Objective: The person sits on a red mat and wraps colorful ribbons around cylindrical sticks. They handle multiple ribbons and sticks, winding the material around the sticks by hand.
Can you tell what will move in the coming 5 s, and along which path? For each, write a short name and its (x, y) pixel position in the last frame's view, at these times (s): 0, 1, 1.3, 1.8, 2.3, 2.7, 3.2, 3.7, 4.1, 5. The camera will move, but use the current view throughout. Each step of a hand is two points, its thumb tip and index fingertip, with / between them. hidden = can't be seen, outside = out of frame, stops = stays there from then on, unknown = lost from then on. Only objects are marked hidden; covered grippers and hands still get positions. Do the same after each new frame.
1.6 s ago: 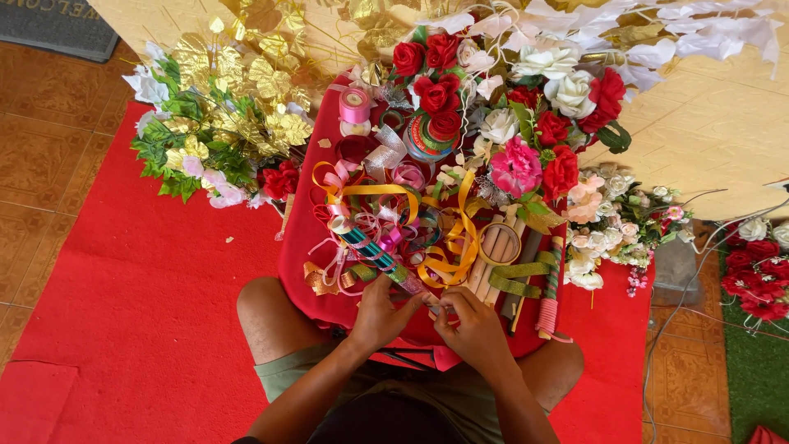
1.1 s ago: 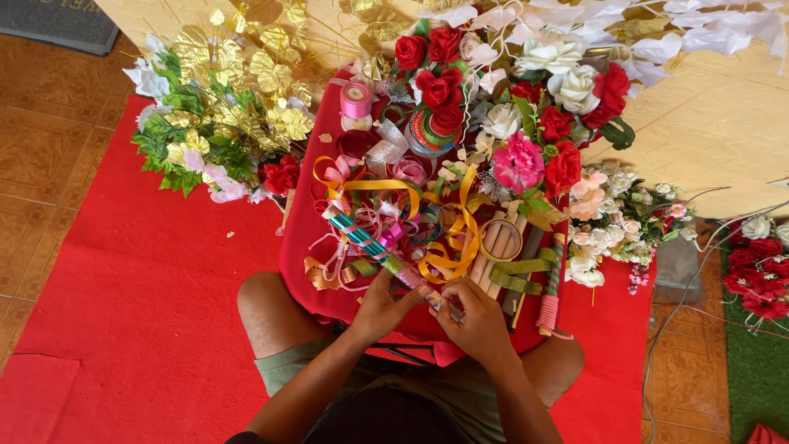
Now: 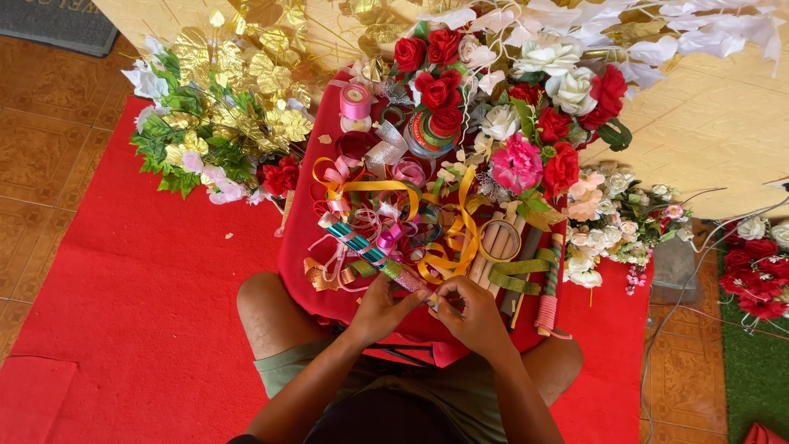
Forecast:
left hand: (419, 295)/(413, 280) (425, 298)/(421, 277) (424, 299)/(421, 280) (430, 313)/(428, 280) (430, 321)/(432, 288) (433, 320)/(434, 288) (432, 317)/(434, 289) (434, 313)/(431, 286) (435, 312)/(433, 290) (433, 324)/(431, 300)
right hand: (442, 300)/(441, 298) (435, 297)/(426, 299) (447, 293)/(428, 300) (444, 296)/(426, 315) (445, 295)/(427, 322) (449, 293)/(434, 324) (448, 290)/(426, 319) (435, 306)/(427, 307) stops

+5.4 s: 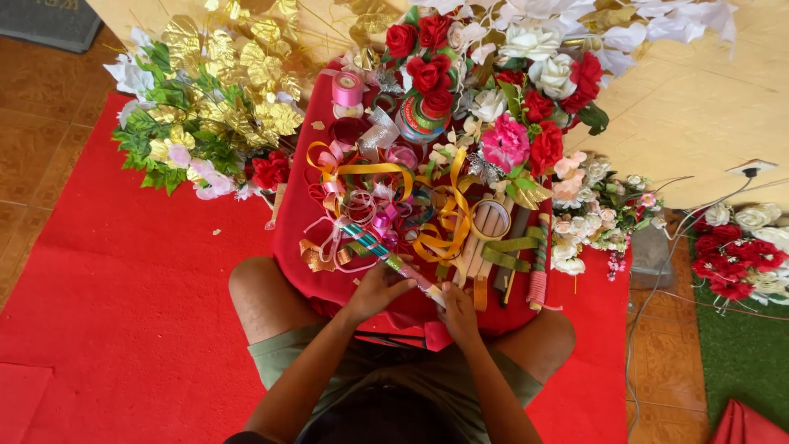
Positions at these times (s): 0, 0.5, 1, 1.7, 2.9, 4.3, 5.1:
left hand: (415, 285)/(412, 259) (409, 285)/(408, 265) (407, 287)/(407, 268) (406, 287)/(407, 270) (405, 283)/(404, 262) (411, 290)/(393, 254) (410, 293)/(394, 246)
right hand: (446, 282)/(428, 292) (430, 292)/(424, 291) (431, 294)/(421, 297) stops

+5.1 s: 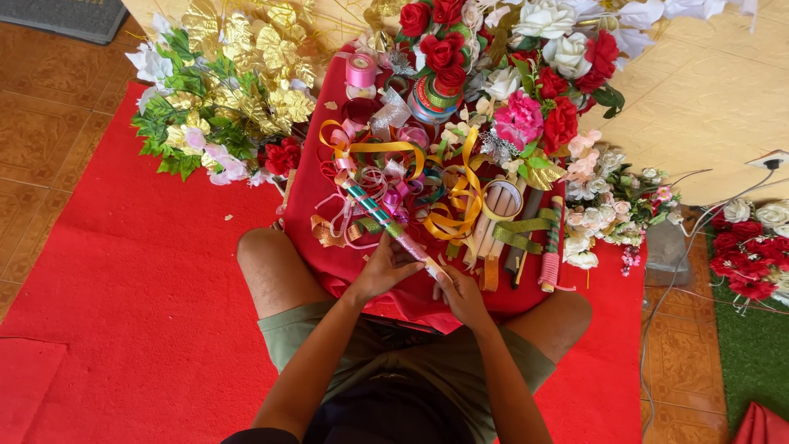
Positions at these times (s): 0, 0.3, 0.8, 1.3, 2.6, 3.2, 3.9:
stick wrapped in teal, green and pink ribbon: (394, 229) (394, 230) (393, 229) (391, 232) (424, 182) (420, 190) (416, 193)
left hand: (421, 268)/(405, 223) (422, 269)/(403, 222) (423, 274)/(403, 221) (423, 273)/(397, 219) (423, 196)/(424, 162) (427, 196)/(430, 173) (419, 195)/(422, 178)
right hand: (439, 274)/(428, 275) (438, 275)/(428, 273) (437, 275)/(428, 273) (429, 279)/(425, 271) (478, 230)/(475, 213) (459, 235)/(455, 224) (459, 241)/(454, 232)

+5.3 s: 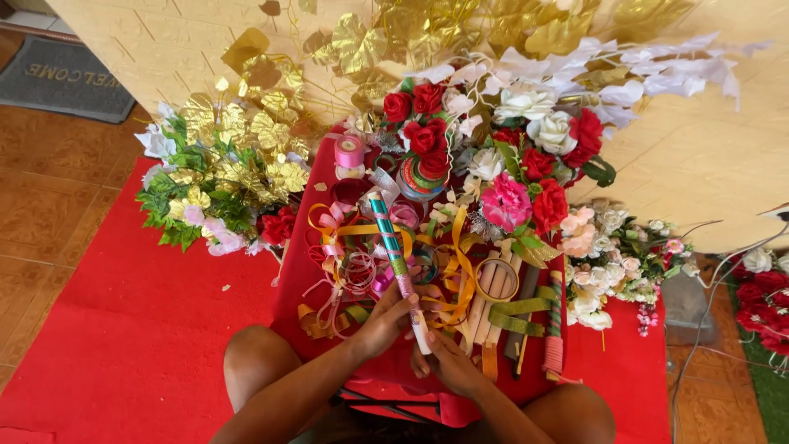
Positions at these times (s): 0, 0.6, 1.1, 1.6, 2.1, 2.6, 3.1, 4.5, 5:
stick wrapped in teal, green and pink ribbon: (399, 269) (343, 238) (341, 246) (312, 232) (319, 224) (315, 224) (313, 227) (336, 241) (379, 265)
thin red cord: hidden hidden hidden hidden hidden (391, 260) (430, 254) (428, 274) (450, 257)
left hand: (415, 297)/(420, 268) (366, 249)/(368, 239) (359, 250)/(362, 244) (338, 242)/(337, 234) (346, 235)/(344, 228) (339, 233)/(337, 226) (343, 245)/(341, 231) (370, 271)/(365, 251) (402, 304)/(401, 280)
right hand: (428, 332)/(410, 347) (450, 319)/(441, 301) (433, 282)/(427, 276) (419, 295)/(410, 288) (396, 284)/(391, 274) (396, 261)/(394, 256) (466, 262)/(473, 236) (473, 270)/(473, 272) (463, 285)/(455, 299)

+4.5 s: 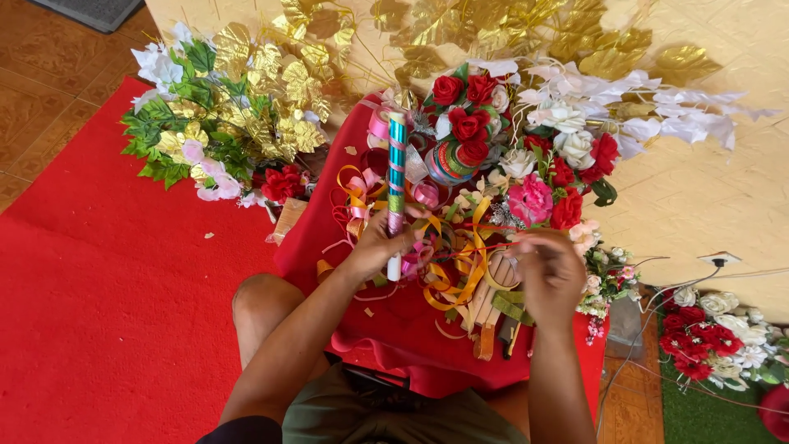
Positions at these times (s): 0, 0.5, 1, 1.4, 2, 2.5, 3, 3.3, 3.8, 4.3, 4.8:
stick wrapped in teal, green and pink ribbon: (396, 197) (427, 229) (415, 218) (420, 221) (409, 214) (400, 206) (422, 223) (426, 229) (413, 217) (409, 211) (396, 201)
thin red cord: (483, 242) (516, 228) (572, 272) (443, 253) (547, 254) (612, 282) (454, 271) (449, 269) (614, 286) (568, 297) (599, 288)
left hand: (424, 232)/(421, 212) (445, 268)/(445, 246) (434, 247)/(433, 245) (441, 252)/(439, 246) (431, 244)/(430, 241) (424, 236)/(422, 234) (439, 263)/(439, 256) (439, 266)/(439, 258) (432, 254)/(431, 251) (429, 248)/(428, 243) (419, 235)/(420, 229)
right hand: (529, 244)/(530, 246) (541, 250)/(535, 260) (723, 290)/(735, 294) (443, 269)/(442, 251) (616, 265)/(613, 269) (776, 339)/(738, 341) (453, 279)/(468, 291) (450, 269)/(457, 290) (690, 287)/(669, 306) (607, 279)/(602, 307) (656, 271)/(637, 286)

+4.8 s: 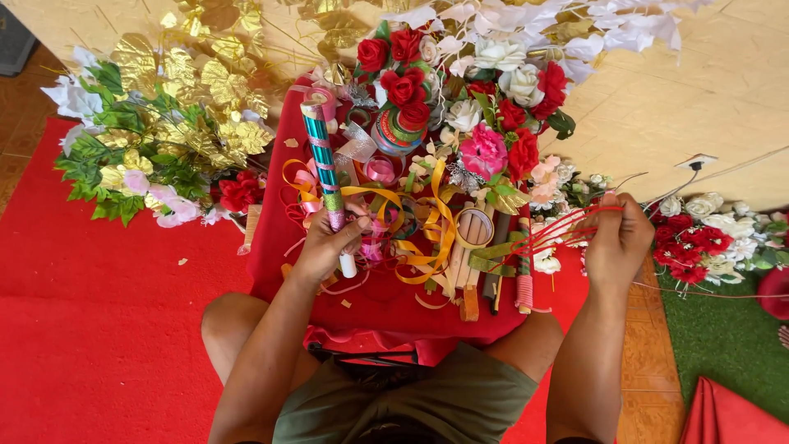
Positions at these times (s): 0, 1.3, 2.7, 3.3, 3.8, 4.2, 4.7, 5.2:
stick wrapped in teal, green and pink ribbon: (330, 191) (288, 179) (351, 191) (355, 194) (398, 219) (371, 205) (353, 197) (357, 204)
thin red cord: (557, 231) (468, 226) (508, 187) (456, 212) (463, 212) (425, 232) (441, 228) (443, 232)
left hand: (364, 220)/(364, 214) (318, 194)/(321, 194) (375, 222)/(379, 217) (384, 227)/(385, 219) (412, 252)/(415, 244) (396, 237)/(397, 229) (384, 221)/(382, 215) (384, 239)/(385, 231)
right hand: (610, 200)/(594, 219) (381, 243)/(378, 232) (650, 198)/(668, 202) (482, 205)/(491, 197) (520, 192)/(528, 181) (431, 214)/(442, 172) (393, 255)/(381, 241) (406, 234)/(383, 218)

